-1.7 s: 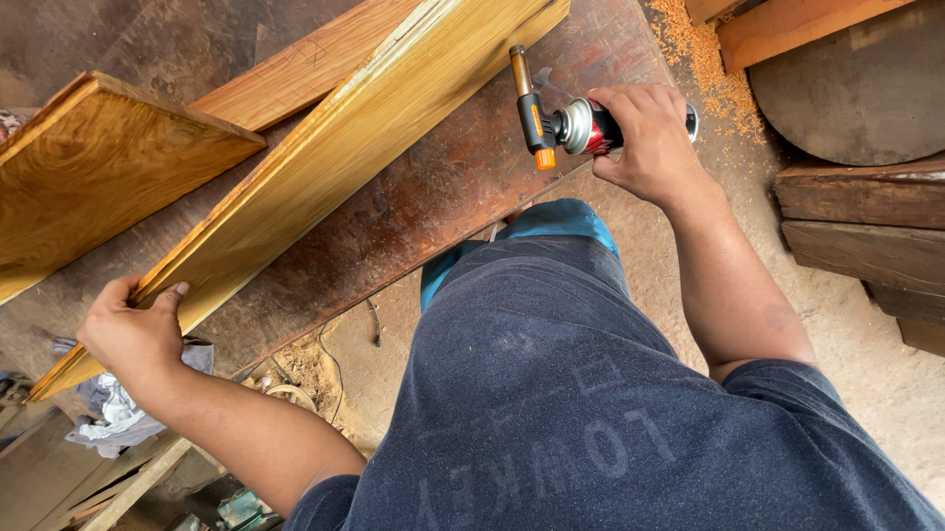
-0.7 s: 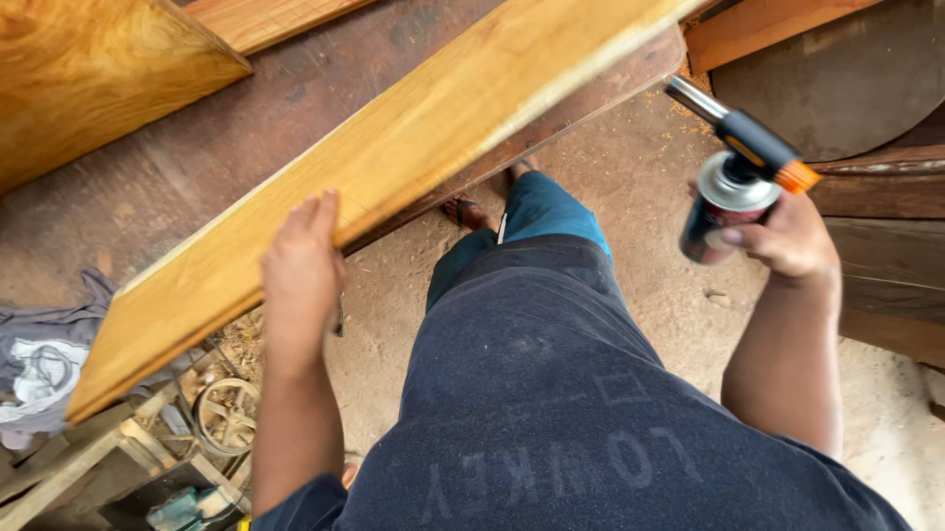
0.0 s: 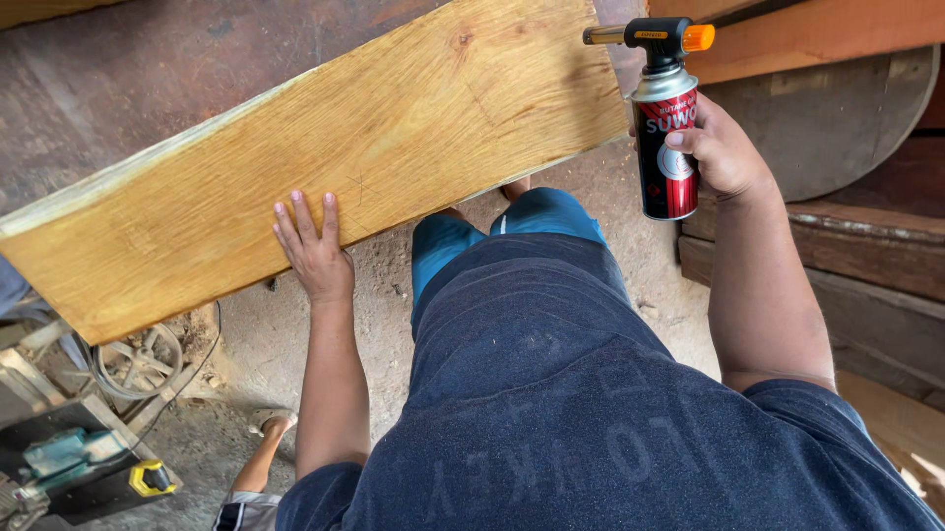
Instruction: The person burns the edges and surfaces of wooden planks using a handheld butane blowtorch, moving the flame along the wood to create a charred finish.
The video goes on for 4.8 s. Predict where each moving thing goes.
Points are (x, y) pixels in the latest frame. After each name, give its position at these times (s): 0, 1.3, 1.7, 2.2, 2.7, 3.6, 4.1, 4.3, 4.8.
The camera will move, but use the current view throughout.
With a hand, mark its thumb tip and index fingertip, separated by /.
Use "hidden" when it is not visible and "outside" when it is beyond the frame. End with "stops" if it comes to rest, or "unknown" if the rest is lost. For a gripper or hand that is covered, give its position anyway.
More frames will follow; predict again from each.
butane blowtorch with red can: (666, 125) (663, 118) (658, 121) (605, 136) (583, 130) (309, 158) (218, 141) (193, 135) (191, 160)
wide yellow wooden plank: (325, 159) (322, 169) (313, 176) (314, 170) (322, 162) (60, 119) (52, 107) (65, 98) (15, 109)
left hand: (319, 236)/(329, 194) (340, 249)/(317, 195) (326, 251)/(309, 194) (322, 243)/(315, 188) (307, 224)/(301, 198) outside outside outside (209, 223)/(133, 149)
right hand: (670, 142)/(650, 103) (665, 124)/(643, 89) (661, 132)/(636, 98) (609, 150)/(587, 114) (592, 155)/(560, 102) (304, 198)/(304, 123) (223, 180)/(214, 106) (192, 173)/(183, 90) (190, 200)/(196, 129)

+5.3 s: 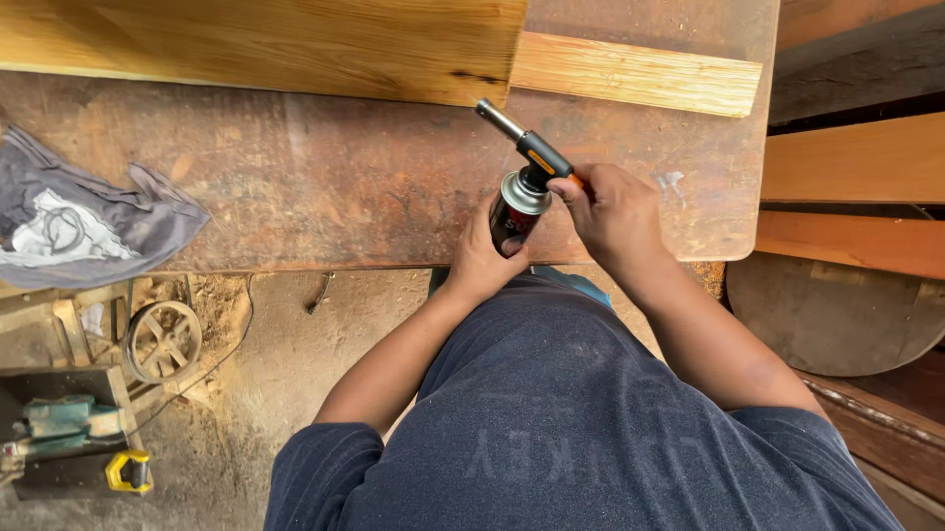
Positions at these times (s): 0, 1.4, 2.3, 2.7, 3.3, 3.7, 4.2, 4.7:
butane blowtorch with red can: (521, 202) (497, 216) (495, 231) (478, 250) (437, 237) (417, 224) (453, 212) (501, 212)
narrow grooved wooden strip: (628, 74) (669, 1) (673, 197) (764, 296) (516, 146) (414, 78) (398, 148) (398, 148)
gray cloth with white print: (81, 224) (81, 224) (81, 224) (81, 224) (81, 224) (81, 224) (81, 224) (237, 232)
left hand: (522, 246)/(495, 187) (512, 260)/(474, 203) (504, 272)/(481, 213) (487, 290)/(468, 230) (464, 277)/(424, 215) (452, 260)/(405, 210) (477, 262)/(434, 196) (158, 280)/(125, 274)
right hand: (552, 182)/(571, 175) (747, 61)/outside (777, 408)/(787, 356) (824, 488)/(826, 420) (723, 227)/(707, 200) (607, 103)/(602, 86) (451, 261)/(447, 199) (479, 233)/(508, 179)

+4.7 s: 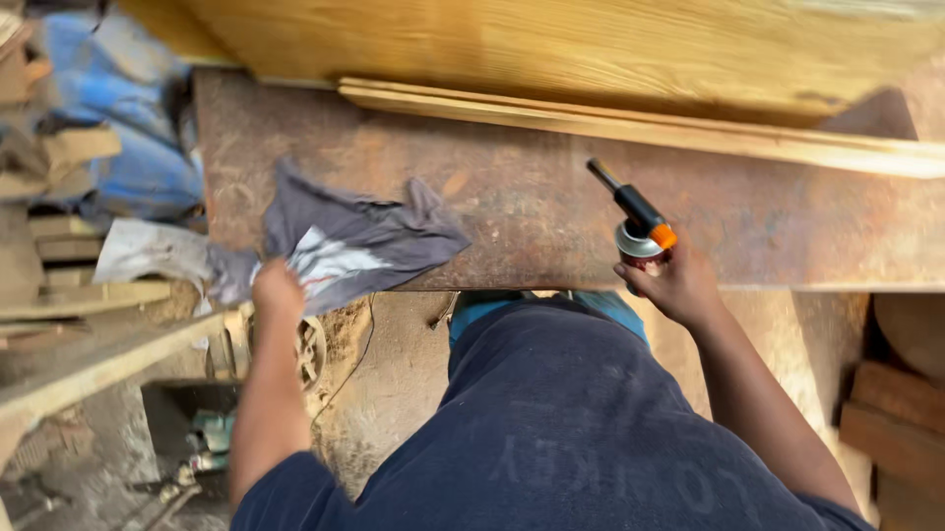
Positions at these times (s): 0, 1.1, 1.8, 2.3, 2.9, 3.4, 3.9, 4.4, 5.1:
butane blowtorch with red can: (642, 246) (646, 211) (627, 241) (621, 230) (614, 216) (595, 230) (577, 271) (529, 283) (502, 266)
narrow grooved wooden strip: (650, 128) (650, 128) (650, 128) (650, 128) (650, 128) (599, 203) (569, 230) (553, 250) (553, 250)
left hand: (301, 267)/(278, 257) (278, 189)/(271, 186) (314, 153)/(305, 147) (355, 155)/(342, 147) (390, 233)/(368, 226) (447, 176)/(425, 147) (427, 241)/(413, 224) (406, 263)/(398, 238) (409, 296)/(404, 280)
right hand: (619, 263)/(653, 218) (626, 223)/(654, 192) (609, 252)/(632, 219) (601, 244)/(623, 210) (593, 233)/(617, 201) (577, 252)/(602, 215) (560, 299)/(577, 240) (515, 309)/(529, 255) (490, 294)/(506, 236)

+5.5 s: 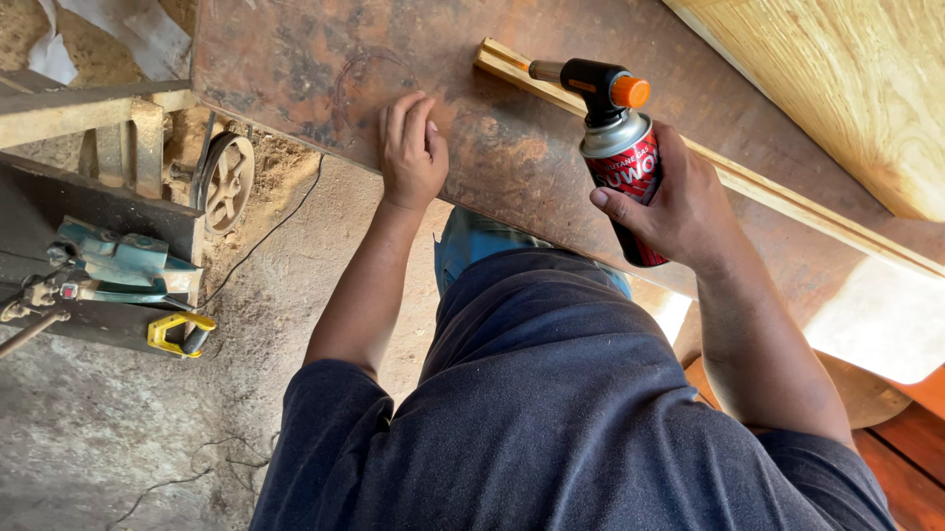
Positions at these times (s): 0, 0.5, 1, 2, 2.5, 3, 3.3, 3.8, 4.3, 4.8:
butane blowtorch with red can: (623, 167) (630, 182) (633, 206) (641, 219) (653, 230) (650, 231) (653, 236) (665, 245) stops
narrow grooved wooden strip: (731, 176) (731, 176) (722, 185) (718, 181) (728, 188) (726, 184) (734, 188) (755, 204) (763, 210) (753, 206)
left hand: (428, 123)/(429, 98) (435, 108)/(425, 64) (457, 91)/(444, 36) (446, 88)/(467, 18) (449, 84)/(468, 13) (453, 81)/(471, 15) (459, 80)/(471, 11) (456, 76)/(470, 3) (449, 69)/outside (517, 115)/(560, 66)
right hand: (595, 196)/(639, 128) (600, 207)/(645, 142) (602, 226)/(645, 171) (612, 237)/(658, 191) (624, 245)/(675, 203) (621, 248)/(669, 208) (625, 251)/(675, 210) (638, 259)/(690, 222) (643, 262)/(695, 226) (643, 263)/(693, 229)

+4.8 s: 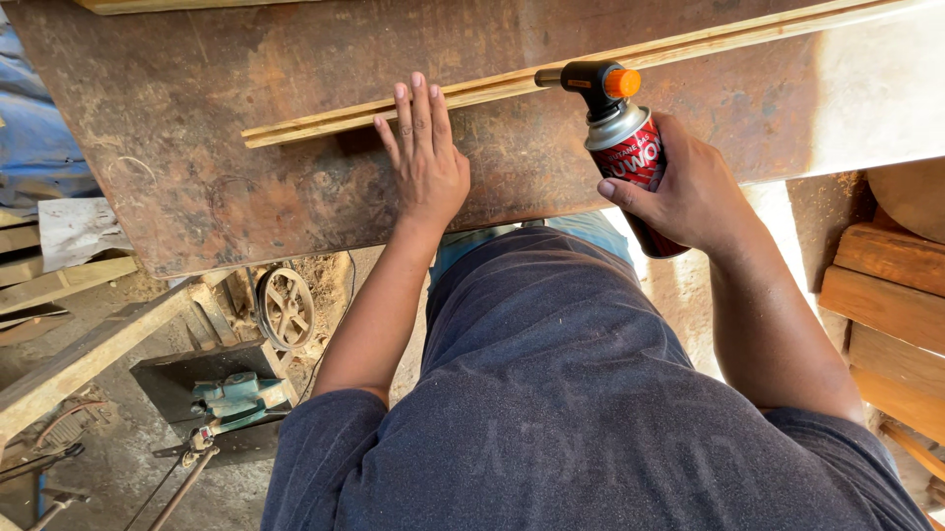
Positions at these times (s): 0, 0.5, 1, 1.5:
butane blowtorch with red can: (628, 158) (642, 158) (649, 164) (659, 166)
right hand: (605, 186)/(644, 124) (615, 186)/(655, 126) (625, 190)/(666, 134) (632, 193)/(674, 132)

